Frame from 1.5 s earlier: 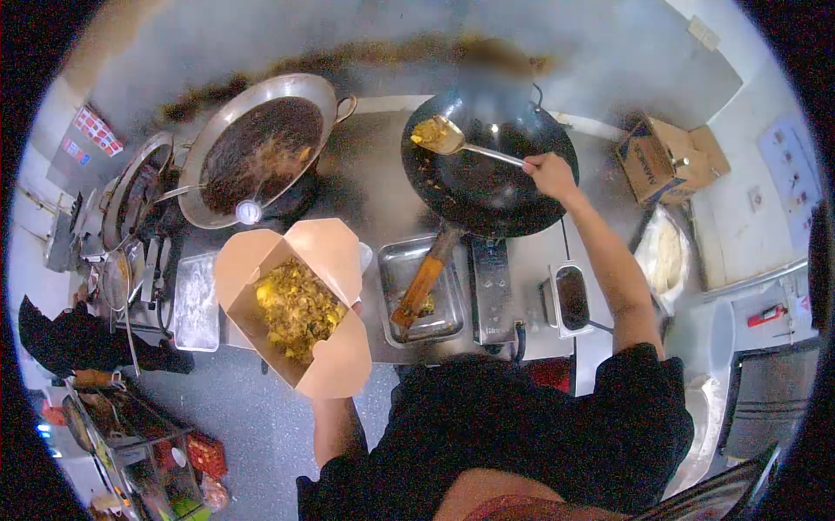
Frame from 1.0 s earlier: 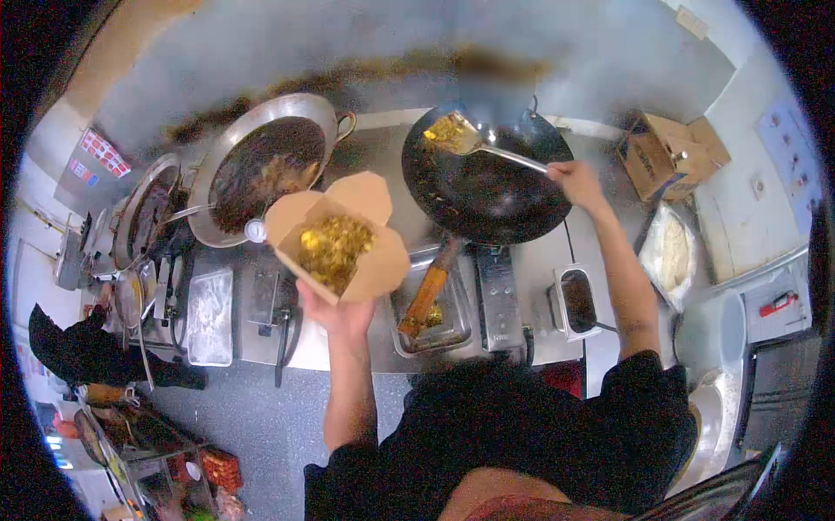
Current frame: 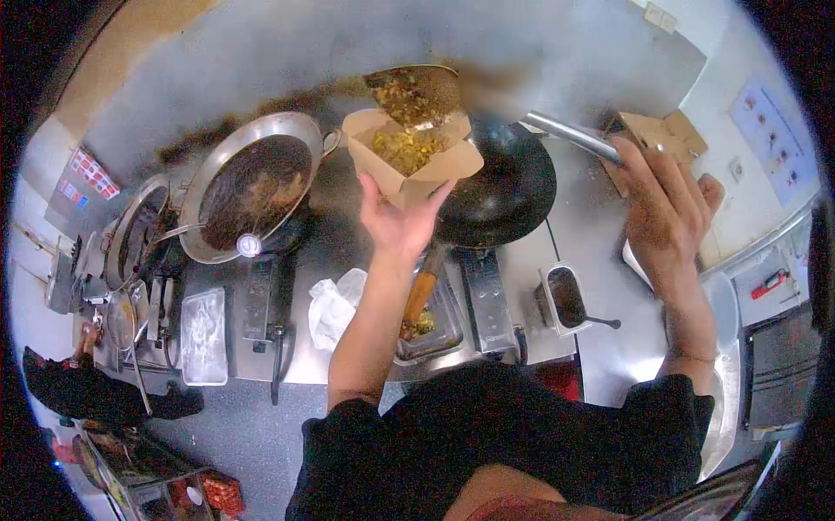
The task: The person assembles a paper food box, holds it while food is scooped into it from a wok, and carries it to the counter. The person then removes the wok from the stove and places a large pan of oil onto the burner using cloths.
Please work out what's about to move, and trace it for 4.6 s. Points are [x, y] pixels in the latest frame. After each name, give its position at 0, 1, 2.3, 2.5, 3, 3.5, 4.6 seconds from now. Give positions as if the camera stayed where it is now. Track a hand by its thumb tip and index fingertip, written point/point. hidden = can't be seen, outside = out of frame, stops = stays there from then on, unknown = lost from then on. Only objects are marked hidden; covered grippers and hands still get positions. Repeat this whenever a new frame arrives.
brown paper food box: [410, 156] [300, 276] [284, 354] [283, 337] [298, 323] [297, 324] [291, 315]
long metal spatula: [509, 115] [510, 168] [438, 135] [452, 148] [472, 159] [482, 171] [449, 165]
left hand: [358, 171]/[391, 135] [268, 310]/[300, 253] [331, 339]/[306, 321] [328, 325]/[308, 309] [285, 338]/[296, 301] [283, 340]/[298, 302] [282, 335]/[295, 295]
right hand: [634, 173]/[629, 143] [568, 190]/[566, 176] [456, 80]/[449, 75] [460, 90]/[460, 84] [504, 94]/[500, 89] [523, 123]/[528, 121] [502, 176]/[506, 177]

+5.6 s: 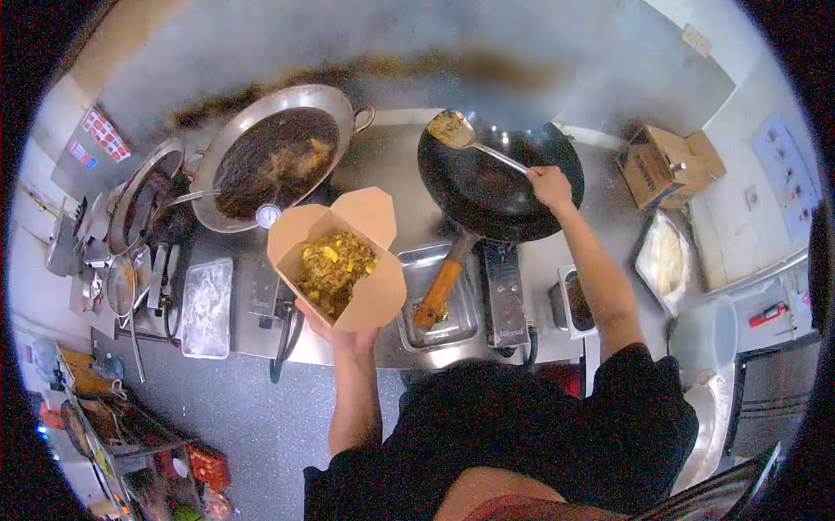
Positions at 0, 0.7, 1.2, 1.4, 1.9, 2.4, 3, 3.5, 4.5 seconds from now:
brown paper food box: [335, 264] [409, 199] [420, 187] [427, 190] [357, 306] [352, 502] outside outside outside
long metal spatula: [478, 146] [490, 154] [513, 165] [535, 165] hidden hidden hidden hidden hidden
left hand: [294, 303]/[316, 250] [362, 213]/[398, 177] [365, 201]/[410, 168] [370, 201]/[420, 167] [305, 337]/[342, 278] outside/[340, 486] outside outside unknown
right hand: [528, 167]/[529, 168] [608, 205]/[612, 185] [632, 245]/[636, 221] [645, 258]/[653, 238] [622, 201]/[624, 182] [566, 269]/[570, 243] outside outside outside

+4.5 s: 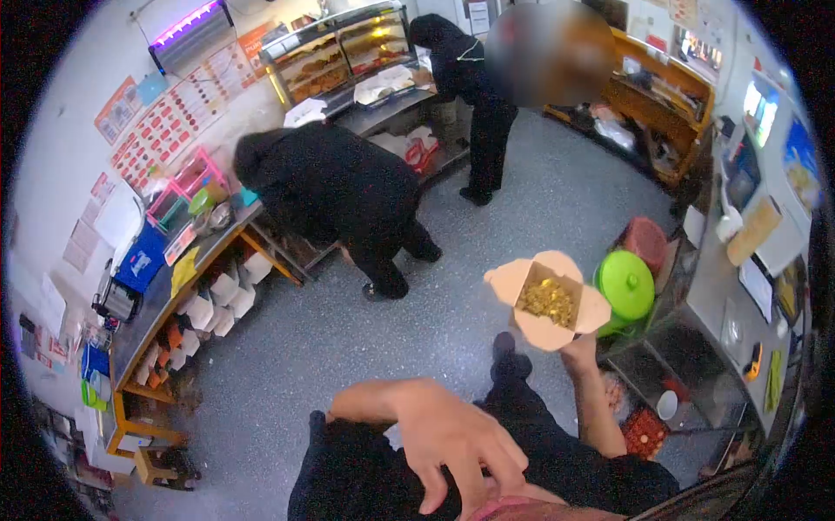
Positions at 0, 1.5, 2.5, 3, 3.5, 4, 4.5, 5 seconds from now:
brown paper food box: [549, 300] [387, 107] hidden hidden hidden hidden hidden hidden
left hand: [438, 516]/[466, 510] [482, 281]/[486, 284] [500, 407]/[503, 409] [541, 461]/[546, 454] outside outside unknown
right hand: [548, 336]/[569, 295] [376, 128]/[377, 126] [387, 362]/[383, 360] outside outside unknown

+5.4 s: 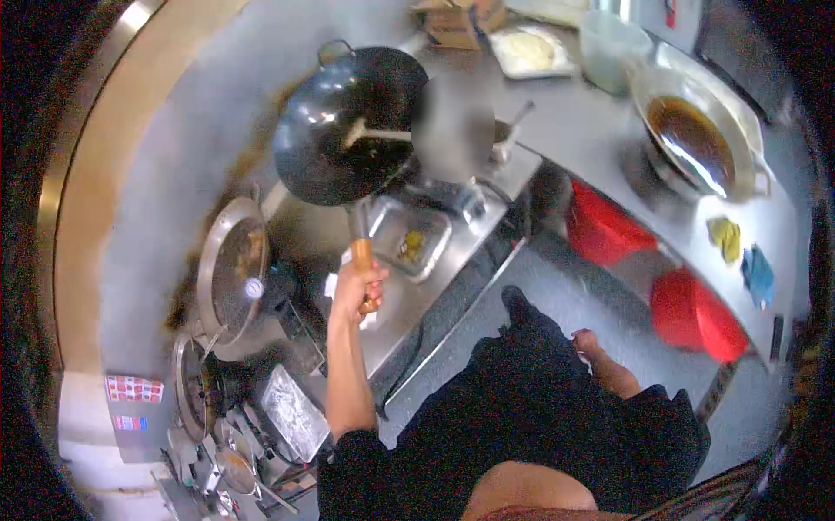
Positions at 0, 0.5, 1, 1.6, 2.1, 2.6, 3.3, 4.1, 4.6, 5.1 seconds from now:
long metal spatula: [382, 134] [537, 420] [538, 431] [455, 306] hidden hidden hidden hidden hidden hidden
black wok with wooden handle: [354, 128] [541, 315] [532, 399] [453, 294] [468, 184] [507, 146] hidden hidden hidden hidden
yellow cloth: [724, 237] [724, 237] [724, 237] [724, 237] [724, 237] [724, 237] [724, 237] [713, 183] [626, 60] [619, 46]
blue cloth: [758, 276] [758, 276] [758, 276] [758, 276] [758, 276] [758, 276] [758, 276] [774, 237] [771, 182] [768, 185]
left hand: [385, 270]/[374, 263] [481, 488]/[472, 477] [518, 497]/[512, 493] [471, 366]/[469, 366] [498, 238]/[498, 239] [498, 194]/[498, 191] [663, 289]/[660, 285] [710, 165]/[710, 149] [620, 43]/[619, 43] [621, 37]/[619, 40]
right hand: [570, 332]/[569, 333] [582, 450]/[585, 453] [606, 468]/[609, 466] [591, 356]/[602, 349] [587, 307]/[593, 304] [594, 309]/[598, 307] [736, 297]/[743, 301] [792, 237]/[785, 229] [784, 171]/[777, 173] [778, 168]/[771, 175]

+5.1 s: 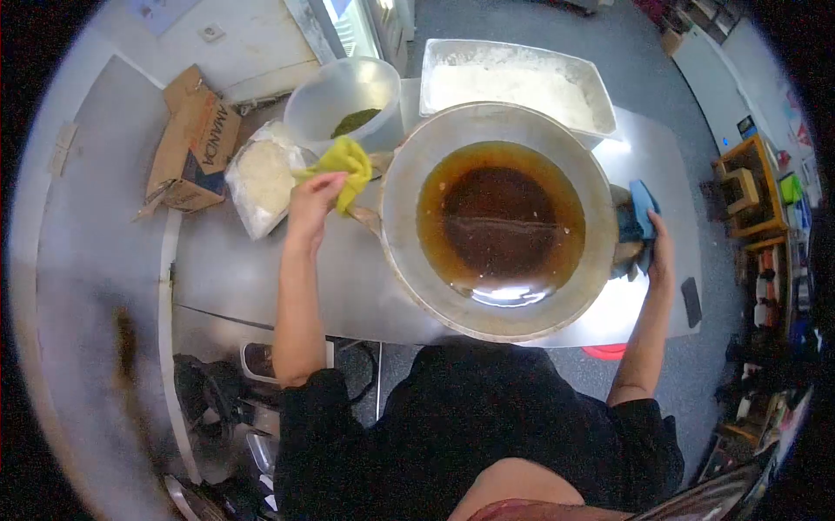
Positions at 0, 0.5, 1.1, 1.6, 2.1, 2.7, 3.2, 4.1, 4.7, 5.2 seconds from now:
large two-handled pan of amber oil: [498, 221] [499, 222] [469, 284] [333, 400] [224, 411] [201, 388] [197, 382] [195, 380] [189, 392] [185, 392]
yellow cloth: [342, 171] [360, 180] [306, 283] [228, 456] [204, 481] [197, 469] [190, 463] [190, 457] [182, 480] [237, 407]
blue cloth: [635, 228] [631, 226] [618, 216] [411, 202] [203, 280] [174, 287] [172, 290] [166, 299] [169, 293] [267, 385]
left hand: [333, 173]/[337, 169] [361, 167]/[352, 171] [293, 292]/[292, 296] [219, 475]/[225, 475] [193, 487]/[198, 494] [185, 471]/[190, 478] [180, 466]/[187, 473] [177, 459]/[186, 467] [177, 484]/[182, 488] [249, 429]/[242, 428]
right hand: [652, 207]/[639, 210] [643, 200]/[638, 210] [623, 195]/[622, 193] [382, 195]/[385, 173] [174, 287]/[182, 265] [148, 288]/[160, 276] [147, 291]/[157, 281] [143, 301]/[154, 288] [145, 291]/[156, 276] [262, 385]/[252, 362]

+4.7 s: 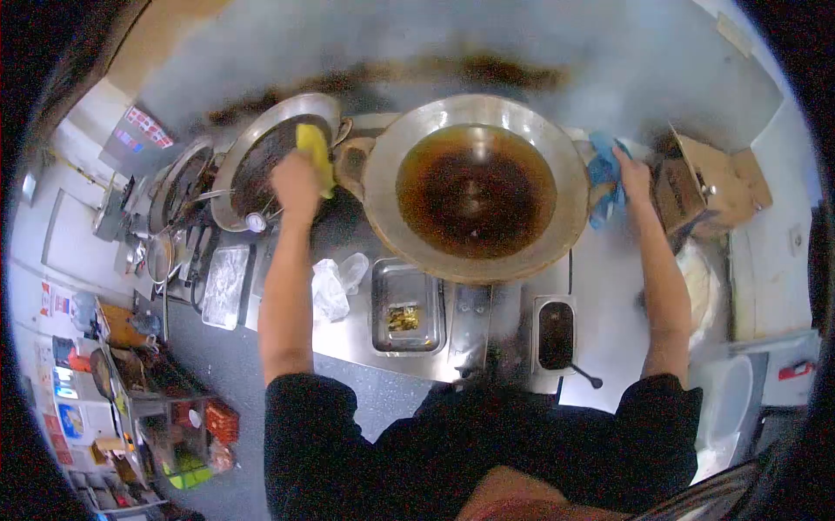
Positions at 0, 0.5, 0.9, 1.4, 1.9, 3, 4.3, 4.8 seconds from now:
yellow cloth: [314, 154] [521, 338] [461, 413] [457, 399] [452, 386] [569, 453] [580, 446] [580, 446]
blue cloth: [605, 176] [542, 364] [481, 382] [472, 363] [474, 344] [586, 467] [583, 475] [583, 475]
steel tray with food scraps: [407, 306] [407, 306] [407, 306] [407, 306] [407, 306] [411, 440] hidden hidden
left hand: [310, 152]/[303, 159] [508, 379]/[504, 362] [452, 376]/[447, 370] [450, 355]/[450, 348] [447, 342]/[449, 341] [354, 449]/[357, 443] [463, 429]/[466, 419] [344, 304]/[323, 275]
right hand: [620, 146]/[625, 158] [555, 379]/[571, 350] [473, 394]/[505, 378] [461, 374]/[490, 357] [460, 354]/[488, 339] [572, 481]/[590, 487] [562, 476]/[579, 480] [497, 516]/outside

